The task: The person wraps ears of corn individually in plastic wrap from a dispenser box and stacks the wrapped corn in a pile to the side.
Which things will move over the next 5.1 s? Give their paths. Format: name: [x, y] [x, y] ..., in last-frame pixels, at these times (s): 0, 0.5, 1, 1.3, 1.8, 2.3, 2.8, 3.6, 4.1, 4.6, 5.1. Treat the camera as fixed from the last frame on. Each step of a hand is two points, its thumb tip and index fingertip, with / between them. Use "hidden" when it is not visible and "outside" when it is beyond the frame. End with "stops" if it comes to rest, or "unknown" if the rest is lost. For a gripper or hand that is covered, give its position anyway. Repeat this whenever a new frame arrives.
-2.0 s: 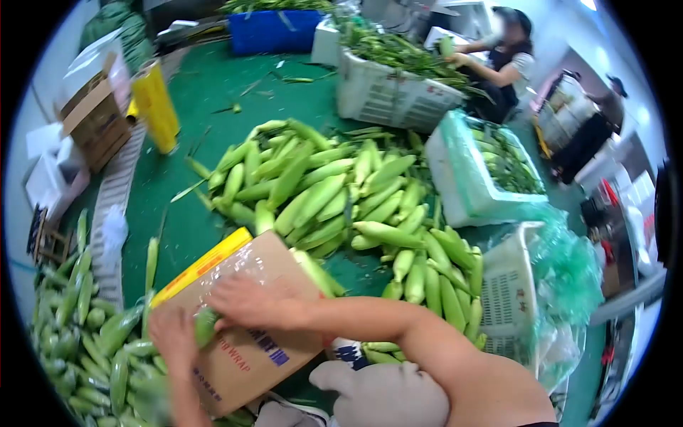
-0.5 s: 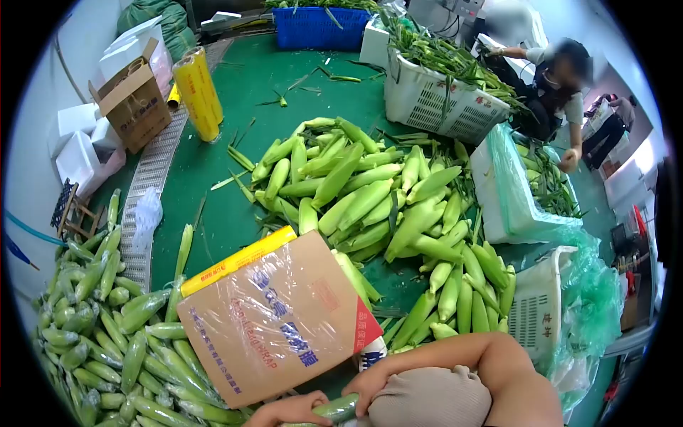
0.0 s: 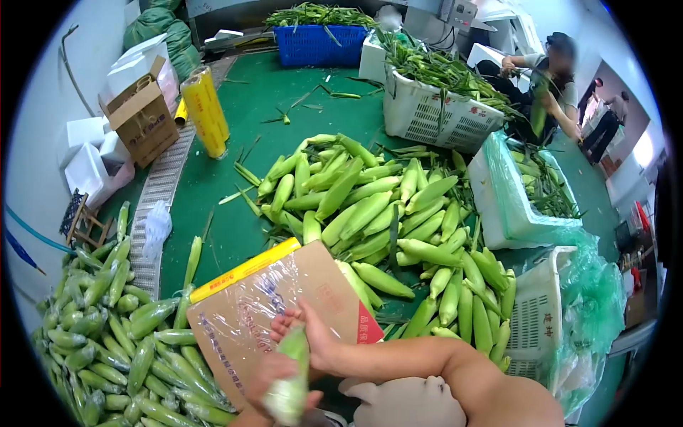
ear of corn: [289, 371] [38, 313] hidden hidden hidden hidden hidden hidden hidden hidden hidden
ear of corn: hidden hidden hidden hidden [355, 241] [268, 310] [269, 321] [270, 351] [240, 308] [297, 353] [316, 407]
clear plastic wrap: [261, 304] [261, 304] [261, 304] [261, 304] [261, 304] [261, 304] [265, 303] [261, 313] [255, 285] [272, 288] [274, 295]
left hand: [322, 392]/[289, 369] [61, 322]/[50, 306] [285, 355]/[277, 333] [287, 358]/[278, 338] [285, 355]/[280, 336] [265, 334]/[256, 310] [269, 340]/[263, 319] [264, 360]/[256, 347] [247, 318]/[241, 298] [289, 374]/[288, 348] [310, 419]/[314, 398]
right hand: [301, 299]/[282, 310] [340, 305]/[333, 308] [421, 309]/[419, 286] [430, 291]/[441, 270] [387, 274]/[385, 250] [321, 323]/[291, 305] [298, 310]/[288, 300] [298, 360]/[275, 334] [255, 323]/[250, 296] [263, 344]/[237, 322] [353, 416]/[322, 401]

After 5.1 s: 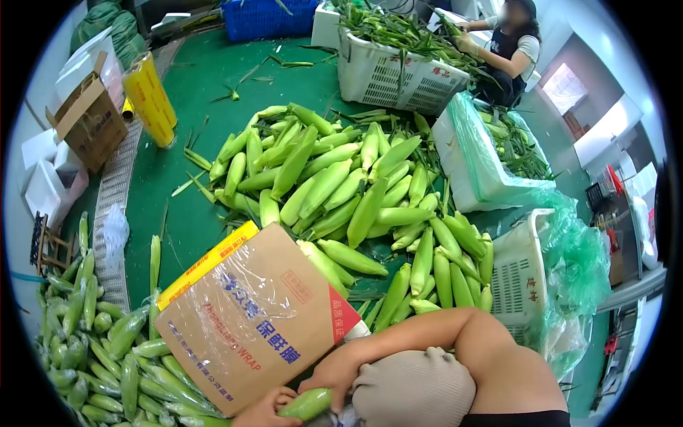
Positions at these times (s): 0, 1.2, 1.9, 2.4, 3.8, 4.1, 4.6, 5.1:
ear of corn: [351, 257] [349, 258] [247, 292] [211, 308] [236, 343] [232, 339] [212, 319] [328, 399]
clear plastic wrap: [235, 294] [235, 294] [235, 294] [226, 275] [227, 306] [227, 284] [226, 279] [228, 296]
left hand: [300, 420]/[300, 395] [250, 355]/[233, 334] [255, 364]/[237, 342] [226, 326]/[206, 300] [192, 376]/[188, 368] [224, 345]/[208, 331] [209, 327]/[203, 304] outside/[323, 400]
right hand: [344, 412]/[309, 398] [368, 291]/[377, 270] [289, 317]/[264, 274] [239, 309]/[210, 296] [276, 347]/[256, 319] [244, 338]/[230, 309] [224, 337]/[228, 312] [227, 340]/[203, 322]

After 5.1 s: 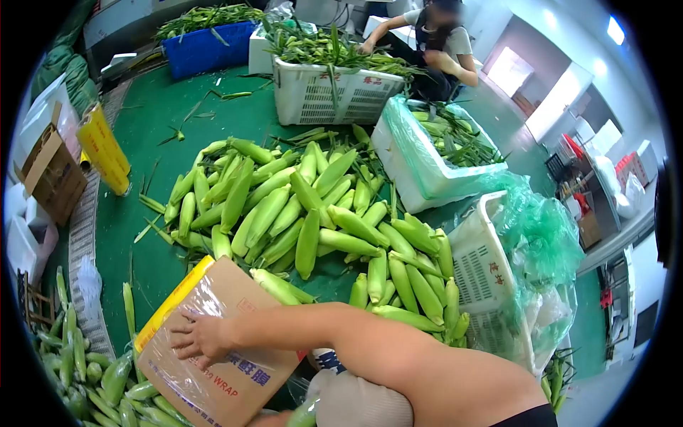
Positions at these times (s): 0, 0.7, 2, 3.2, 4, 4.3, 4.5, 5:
ear of corn: [304, 413] [188, 399] hidden hidden hidden hidden hidden hidden
ear of corn: hidden hidden [245, 250] [178, 342] [200, 350] [172, 324] [190, 352] [301, 417]
clear plastic wrap: [197, 331] [200, 331] [200, 331] [181, 324] [199, 322] [190, 301] [189, 312] [203, 334]
left hand: outside/[301, 415] [192, 405]/[180, 391] [227, 382]/[214, 365] [194, 355]/[172, 331] [195, 356]/[177, 337] [177, 340]/[158, 317] [195, 363]/[175, 339] outside/[292, 424]
right hand: [202, 371]/[178, 358] [243, 420]/[208, 386] [270, 290]/[261, 255] [199, 346]/[178, 325] [199, 347]/[185, 326] [189, 331]/[172, 308] [200, 364]/[189, 340] [211, 372]/[180, 359]

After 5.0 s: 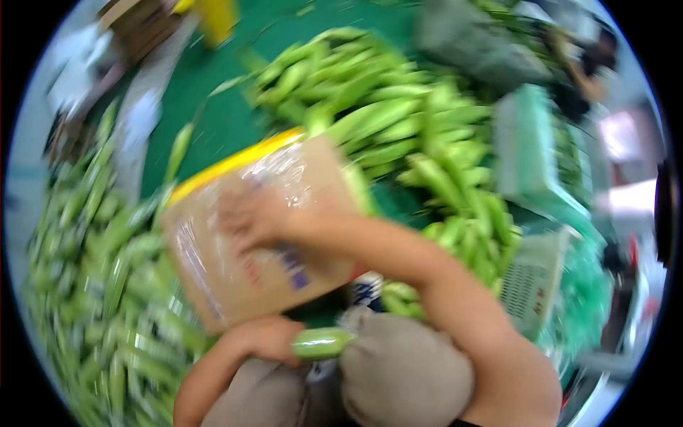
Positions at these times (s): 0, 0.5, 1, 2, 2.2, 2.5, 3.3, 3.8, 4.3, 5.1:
ear of corn: [317, 343] [283, 343] [215, 343] hidden hidden hidden hidden hidden hidden hidden
ear of corn: hidden hidden hidden hidden [393, 180] [394, 186] [246, 216] [235, 226] [238, 254] [248, 237]
clear plastic wrap: [256, 208] [234, 228] [234, 228] [234, 228] [234, 228] [234, 228] [234, 228] [232, 198] [230, 224] [240, 196]
left hand: [294, 368]/[302, 345] [258, 363]/[274, 325] [145, 361]/[169, 329] unknown
right hand: [244, 253]/[215, 226] [331, 352]/[306, 327] [272, 359]/[245, 325] [372, 184]/[377, 165] [400, 191]/[413, 177] [389, 209]/[405, 192] [330, 246]/[294, 211] [253, 235]/[241, 208] [282, 258]/[248, 230] [255, 254]/[253, 223]

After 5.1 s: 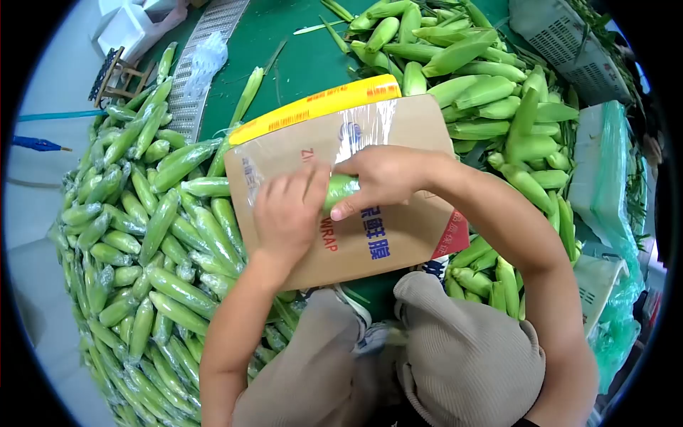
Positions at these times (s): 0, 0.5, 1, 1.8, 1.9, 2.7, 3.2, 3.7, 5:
ear of corn: [333, 192] [383, 325] [295, 256] hidden hidden hidden hidden hidden hidden
ear of corn: hidden hidden hidden [474, 202] [474, 205] [325, 158] [316, 164] [325, 183] [383, 322]
clear plastic wrap: [326, 144] [321, 168] [325, 162] [325, 162] [325, 162] [325, 162] [316, 136] [317, 157] [327, 168]
left hand: [314, 196]/[322, 163] [356, 351]/[370, 330] [252, 263]/[244, 219] [326, 241]/[320, 208] [331, 245]/[324, 210] [312, 184]/[311, 147] [315, 188]/[314, 151] [247, 223]/[249, 215] [350, 341]/[362, 322]
right hand: [342, 214]/[341, 178] [323, 214]/[299, 179] [345, 271]/[342, 230] [480, 218]/[488, 184] [481, 223]/[483, 193] [395, 183]/[369, 140] [352, 182]/[348, 142] [375, 201]/[356, 162] [316, 206]/[290, 176]

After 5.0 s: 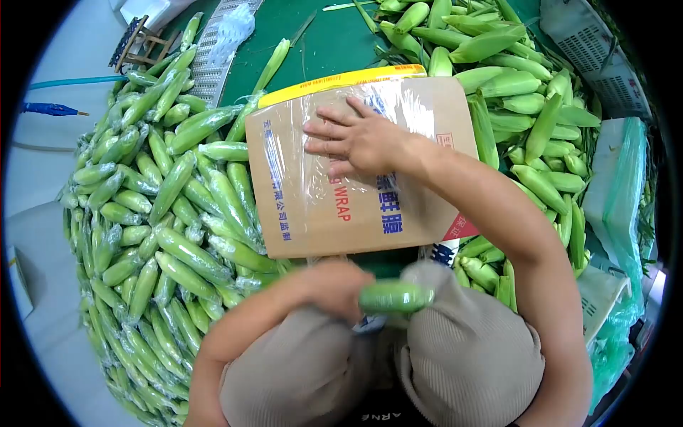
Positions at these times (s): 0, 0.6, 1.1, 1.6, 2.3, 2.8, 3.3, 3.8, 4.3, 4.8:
ear of corn: [388, 298] [313, 132] hidden hidden hidden [317, 18] stops
ear of corn: [482, 130] [482, 130] [481, 130] [361, 142] [358, 142] [341, 168] [331, 121] [372, 175] [364, 296] [314, 310]
clear plastic wrap: [347, 139] [354, 131] [354, 131] [354, 131] [347, 113] [335, 129] [339, 97] [332, 122] [388, 174] [379, 216]
left hand: [352, 315]/[366, 297] [318, 186]/[299, 159] [205, 148]/[205, 136] [359, 159]/[353, 112] [353, 170]/[351, 124] [266, 180]/[267, 170] [317, 100]/[301, 74] [353, 190]/[353, 165] [363, 302]/[370, 284] [221, 278]/[231, 272]
right hand: [333, 174]/[310, 142] [316, 220]/[320, 150] [480, 163]/[487, 148] [391, 158]/[373, 115] [394, 143]/[392, 121] [390, 187]/[384, 150] [361, 152]/[355, 102] [341, 145]/[320, 104] [356, 266]/[333, 225] [364, 318]/[353, 254]

